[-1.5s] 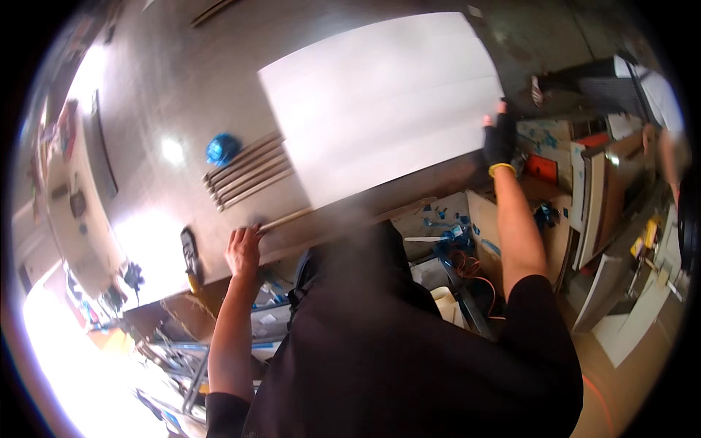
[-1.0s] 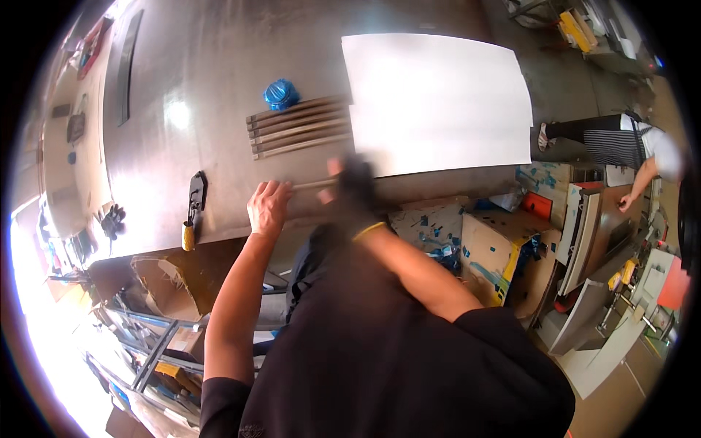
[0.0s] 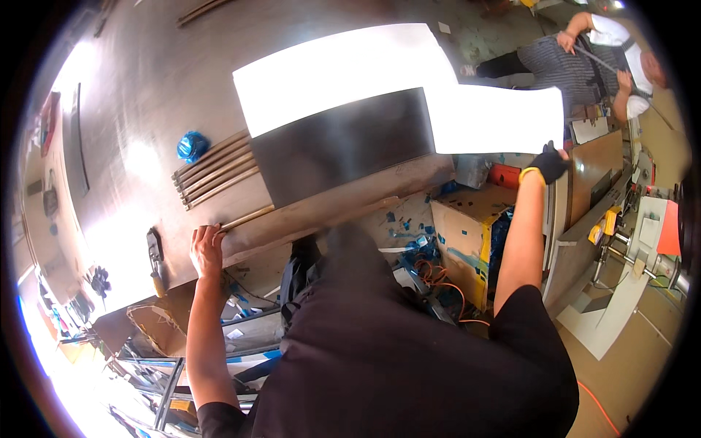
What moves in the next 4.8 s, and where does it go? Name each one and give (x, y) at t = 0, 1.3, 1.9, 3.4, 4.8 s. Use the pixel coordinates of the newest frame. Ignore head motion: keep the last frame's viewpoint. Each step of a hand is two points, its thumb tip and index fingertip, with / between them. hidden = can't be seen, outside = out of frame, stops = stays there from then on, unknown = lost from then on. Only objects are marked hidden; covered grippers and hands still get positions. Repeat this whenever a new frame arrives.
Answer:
yellow-handled metal hand tool: (156, 261) (156, 261) (156, 266) (325, 200) (438, 168)
metal rod with black sheet: (323, 162) hidden (179, 299) (333, 162) (330, 168)
white backing paper: (495, 119) (155, 364) (143, 347) hidden hidden
left hand: (221, 235)/(218, 226) (237, 350)/(236, 346) (238, 344)/(237, 341) (205, 234)/(204, 226) (208, 234)/(204, 229)
right hand: (535, 133)/(533, 136) (158, 345)/(153, 333) (151, 286)/(160, 272) (332, 219)/(346, 209) (429, 182)/(431, 186)

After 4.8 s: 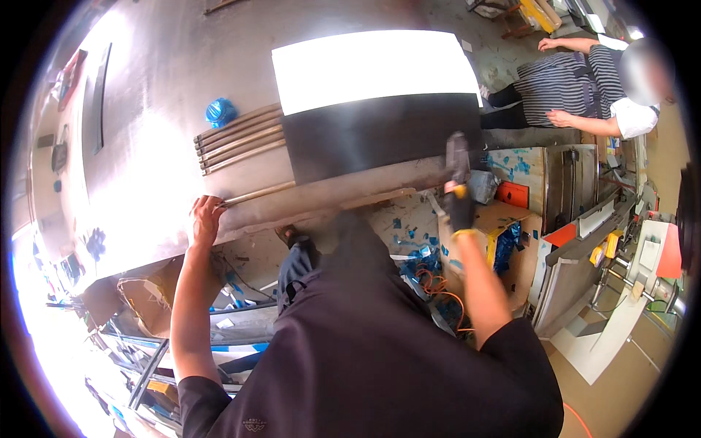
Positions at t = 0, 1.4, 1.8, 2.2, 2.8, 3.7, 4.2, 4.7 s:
yellow-handled metal hand tool: (458, 171) (454, 165) (388, 168) (163, 232) (154, 234) stops
metal rod with black sheet: (361, 148) (365, 150) (337, 155) (337, 155) (374, 149) (416, 122) (478, 93) (478, 93)
metal rod with black sheet: (257, 151) (257, 151) (257, 151) (257, 151) (257, 151) (257, 151) (257, 151) (272, 153)
left hand: (222, 208)/(219, 202) (224, 212)/(219, 203) (219, 236)/(205, 229) (206, 301)/(200, 297) (219, 212)/(219, 202) (255, 200)/(257, 188) (277, 180)/(268, 171) (222, 163)/(212, 171)
right hand: (449, 183)/(449, 189) (445, 183)/(447, 185) (388, 197)/(390, 193) (175, 249)/(177, 238) (308, 168)/(322, 143) (401, 170)/(413, 144) (385, 193)/(385, 175) (454, 126)/(452, 132)

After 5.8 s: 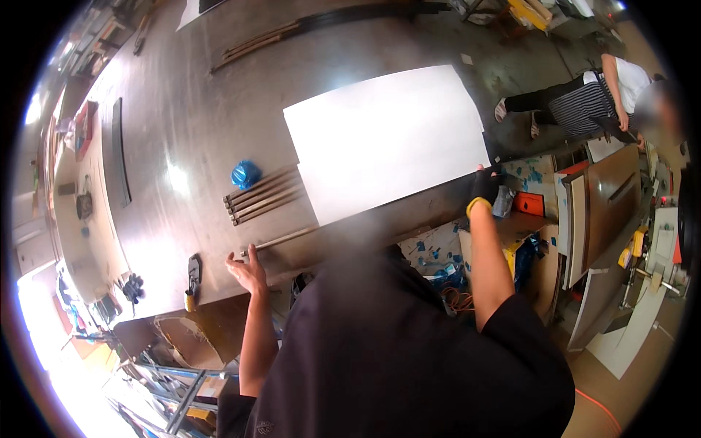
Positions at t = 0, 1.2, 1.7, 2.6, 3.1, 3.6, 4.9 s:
yellow-handled metal hand tool: (193, 281) (193, 281) (193, 281) (193, 281) (193, 281) (198, 282) (444, 196)
metal rod with black sheet: (298, 233) (311, 229) (309, 228) (375, 180) (377, 174) (377, 174) (368, 182)
white backing paper: (394, 172) (379, 167) (368, 171) (492, 144) (338, 218) (183, 376) hidden
left hand: (254, 247)/(235, 251) (275, 247)/(273, 241) (277, 245)/(273, 238) (267, 249)/(263, 241) (314, 292)/(297, 265) (202, 369)/(208, 369) (254, 246)/(250, 235)
right hand: (474, 165)/(476, 172) (338, 212)/(350, 184) (326, 220)/(333, 211) (483, 155)/(492, 144) (389, 231)/(385, 209) (197, 308)/(189, 288) (438, 214)/(448, 219)

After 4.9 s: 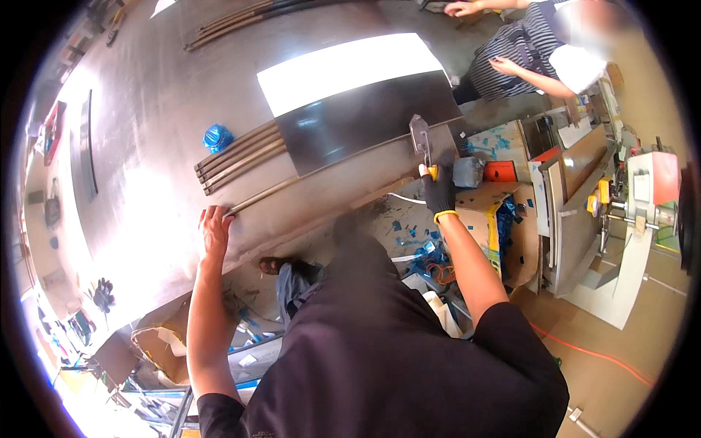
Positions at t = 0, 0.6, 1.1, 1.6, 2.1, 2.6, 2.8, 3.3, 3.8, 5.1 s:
yellow-handled metal hand tool: (424, 151) (383, 159) (429, 146) (423, 144) (379, 162) (468, 132) (471, 130) (329, 180) (465, 136) (215, 244)
left hand: (230, 219)/(226, 206) (230, 222)/(226, 215) (226, 223)/(223, 217) (227, 225)/(223, 218) (229, 225)/(222, 218) (231, 225)/(224, 217) (231, 226)/(224, 219) (231, 224)/(224, 218) (229, 221)/(225, 213) (169, 288)/(160, 282)
right hand: (421, 167)/(431, 174) (388, 176)/(397, 173) (425, 164)/(432, 168) (420, 162)/(426, 164) (382, 184)/(389, 179) (461, 142)/(462, 152) (466, 138)/(468, 150) (344, 198)/(353, 188) (457, 146)/(459, 155) (233, 258)/(232, 241)

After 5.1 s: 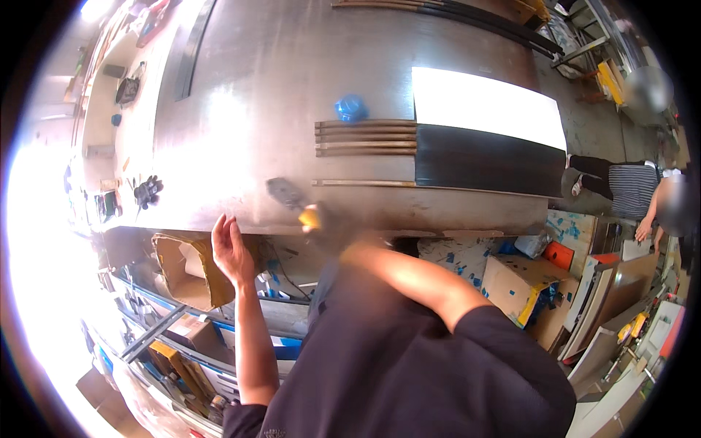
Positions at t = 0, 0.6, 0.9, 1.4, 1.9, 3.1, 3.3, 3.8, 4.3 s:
yellow-handled metal hand tool: (296, 204) (246, 204) stops
metal rod with black sheet: (466, 164) (466, 164) (477, 168) (495, 161) (547, 172) (630, 170) stops
metal rod with black sheet: (379, 152) (379, 152) (379, 152) (379, 152) (379, 152) (379, 152) (377, 153) (383, 150) (371, 170)
white backing paper: (490, 105) (490, 105) (490, 105) (490, 105) (490, 105) (490, 105) (490, 105) (501, 122) (495, 137)
left hand: (233, 224)/(226, 214) (324, 186)/(324, 167) (315, 187)/(316, 173) (318, 188)/(319, 174) (369, 197)/(372, 184) (329, 160)/(302, 159) (318, 146)/(296, 153) (313, 148)/(296, 158) (310, 165)/(291, 172)
right hand: (309, 226)/(314, 210) (392, 176)/(418, 152) (477, 180)/(498, 167) (490, 180)/(506, 168) (441, 216)/(449, 194) (483, 204)/(481, 203) (497, 179)/(492, 181) (542, 158)/(541, 170) (544, 176)/(542, 185)

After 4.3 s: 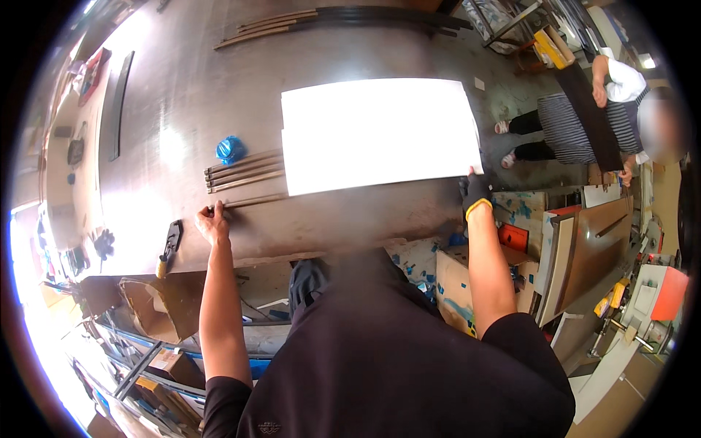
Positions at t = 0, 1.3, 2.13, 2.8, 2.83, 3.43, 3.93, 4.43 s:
metal rod with black sheet: (267, 198) (274, 220) (281, 214) (340, 180) (342, 180) (360, 176) stops
white backing paper: (383, 140) (379, 175) (361, 171) (483, 169) (472, 168) (592, 190) (105, 284) (115, 238)
left hand: (220, 201)/(208, 209) (242, 229)/(242, 219) (248, 225)/(247, 215) (235, 227)/(236, 216) (235, 228)/(236, 216) (248, 230)/(238, 214) (142, 290)/(141, 284) (125, 259)/(130, 262)
right hand: (469, 165)/(468, 175) (470, 165)/(488, 159) (302, 214)/(307, 207) (496, 173)/(511, 172) (484, 174)/(502, 170) (567, 199)/(577, 201) (176, 290)/(174, 264) (173, 277)/(177, 269)

